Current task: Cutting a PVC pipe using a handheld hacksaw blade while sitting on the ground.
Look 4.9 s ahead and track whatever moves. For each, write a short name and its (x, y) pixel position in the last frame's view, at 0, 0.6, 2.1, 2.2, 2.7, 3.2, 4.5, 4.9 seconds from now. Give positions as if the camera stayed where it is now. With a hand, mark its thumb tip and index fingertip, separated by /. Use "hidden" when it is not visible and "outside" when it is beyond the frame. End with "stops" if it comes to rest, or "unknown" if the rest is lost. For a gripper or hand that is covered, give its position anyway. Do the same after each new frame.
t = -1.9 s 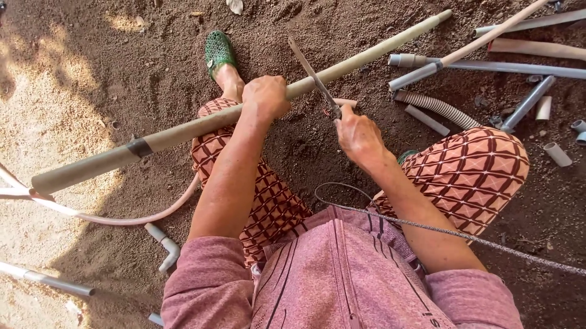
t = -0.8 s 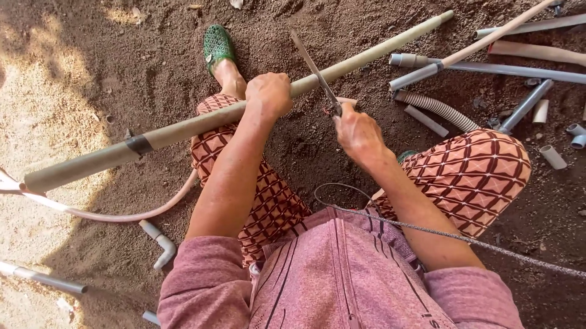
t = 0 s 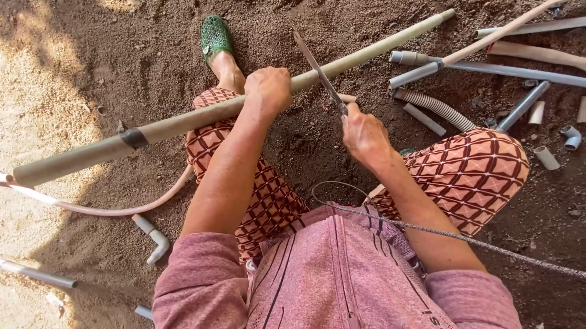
long grey PVC pipe with black tape band: (300, 82) (299, 84) (297, 77) (301, 80) (340, 105) (374, 99) (335, 126) (341, 115)
hacksaw blade with black handle: (321, 75) (325, 81) (354, 12) (383, 7) (433, 12) (450, 38) (402, 25) outside
left hand: (283, 88)/(277, 93) (284, 88)/(275, 93) (276, 81)/(275, 86) (278, 82)/(279, 87) (313, 90)/(317, 92) (350, 94)/(355, 84) (441, 76)/(441, 79) (350, 29)/(366, 35)
right hand: (347, 116)/(349, 119) (352, 122)/(354, 127) (395, 78)/(384, 73) (388, 88)/(375, 74) (430, 43)/(419, 28) (464, 95)/(461, 79) (422, 90)/(425, 62) (401, 148)/(393, 125)

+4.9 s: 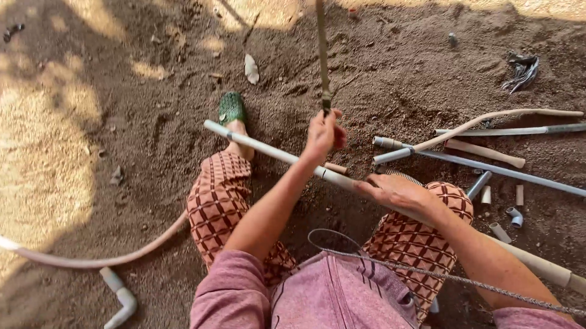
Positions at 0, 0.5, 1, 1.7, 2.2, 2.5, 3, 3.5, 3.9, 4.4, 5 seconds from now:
long grey PVC pipe with black tape band: (322, 173) (331, 146) (355, 133) (352, 127) (354, 124) (353, 132) (349, 132) (344, 135) (344, 134) (342, 132) (340, 139)
hacksaw blade with black handle: (323, 57) (274, 60) (351, 101) (349, 126) (347, 128) (352, 126) (358, 125) (352, 124) stops
left hand: (332, 110)/(342, 116) (280, 98)/(285, 98) (333, 157)/(338, 163) (332, 175)/(336, 181) (329, 175)/(334, 182) (334, 166)/(335, 172) (345, 166)/(344, 174) (346, 161)/(344, 167) (346, 164)/(344, 174) (345, 166)/(344, 175) (348, 166)/(350, 176)
right hand: (370, 201)/(363, 183) (418, 176)/(432, 175) (432, 160)/(442, 150) (424, 123)/(434, 125) (428, 120)/(434, 122) (427, 133)/(432, 134) (430, 143)/(430, 136) (424, 148)/(418, 138) (410, 147)/(414, 136) (395, 135)/(399, 136) (392, 144)/(397, 145)

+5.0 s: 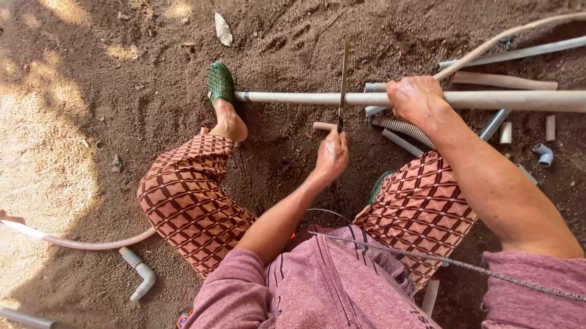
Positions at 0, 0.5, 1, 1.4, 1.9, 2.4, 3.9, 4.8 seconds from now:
hacksaw blade with black handle: (343, 86) (346, 95) (348, 90) (346, 94) (345, 92) (345, 103) (343, 94) (343, 95)
left hand: (343, 132)/(348, 143) (344, 146)/(349, 156) (342, 133)/(347, 144) (339, 139)/(344, 149) (340, 136)/(345, 147) (344, 149)/(344, 163) (341, 142)/(343, 153) (341, 143)/(342, 155)
right hand: (397, 98)/(404, 98) (398, 105)/(403, 99) (395, 114)/(402, 109) (388, 119)/(400, 108) (379, 107)/(397, 104) (381, 103)/(400, 100) (376, 106)/(400, 107) (374, 97)/(399, 98)

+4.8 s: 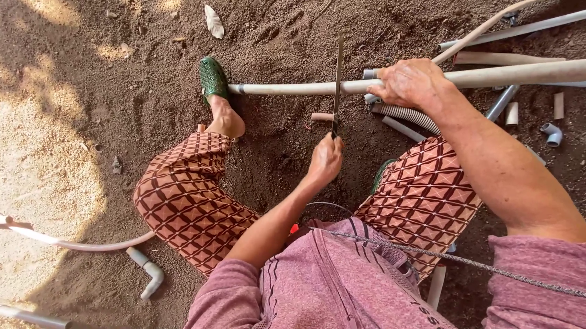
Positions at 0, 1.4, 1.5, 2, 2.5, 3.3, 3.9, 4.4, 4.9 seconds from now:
hacksaw blade with black handle: (338, 86) (339, 88) (342, 74) (341, 76) (341, 77) (339, 87) (341, 74) (342, 77) (344, 69)
left hand: (339, 135)/(341, 148) (328, 133)/(330, 147) (330, 121)/(331, 134) (332, 123)/(331, 136) (333, 123)/(334, 136) (329, 132)/(331, 142) (334, 116)/(337, 125) (332, 122)/(336, 136) (332, 114)/(336, 125)
right hand: (370, 85)/(396, 85) (387, 97)/(399, 87) (384, 100)/(396, 90) stops

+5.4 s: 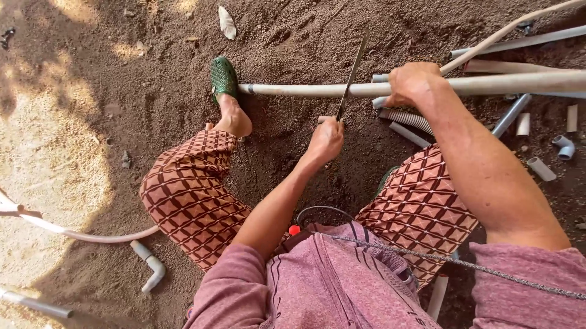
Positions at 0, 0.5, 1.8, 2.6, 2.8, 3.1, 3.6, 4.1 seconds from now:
hacksaw blade with black handle: (352, 76) (346, 88) (351, 75) (340, 106) (343, 88) (343, 93) (342, 93) (348, 89)
left hand: (341, 120)/(340, 134) (339, 135)/(338, 147) (340, 121)/(344, 133) (328, 155)/(331, 168) (336, 136)/(339, 148) (331, 140)/(334, 153) (331, 141)/(332, 149) (335, 137)/(335, 145)
right hand: (392, 109)/(404, 97) (386, 95)/(402, 86) (385, 100)/(398, 87) (382, 102)/(396, 89) (381, 101)/(393, 90) (379, 99)/(392, 88) (379, 102)/(393, 89) (382, 101)/(397, 95)

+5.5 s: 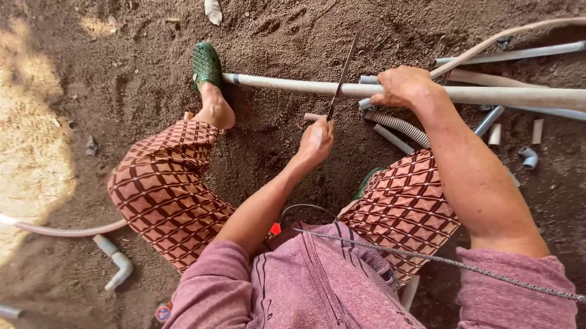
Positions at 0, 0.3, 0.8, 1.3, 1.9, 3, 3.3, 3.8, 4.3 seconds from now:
hacksaw blade with black handle: (342, 79) (338, 98) (337, 94) (334, 96) (337, 92) (339, 86) (334, 103) (336, 103) (335, 98)
left hand: (330, 123)/(331, 131) (329, 145)/(327, 154) (325, 139)/(328, 149) (321, 140)/(323, 152) (327, 135)/(325, 147) (327, 129)/(329, 142) (319, 152)/(323, 165) (323, 148)/(322, 162) (326, 145)/(327, 157)
right hand: (373, 101)/(386, 97) (378, 97)/(391, 90) (378, 96)/(390, 90) (377, 94)/(393, 88) (374, 99)/(394, 94) (373, 96)/(388, 92) (373, 97)/(387, 86) (381, 106)/(401, 96) (400, 76)/(407, 69)

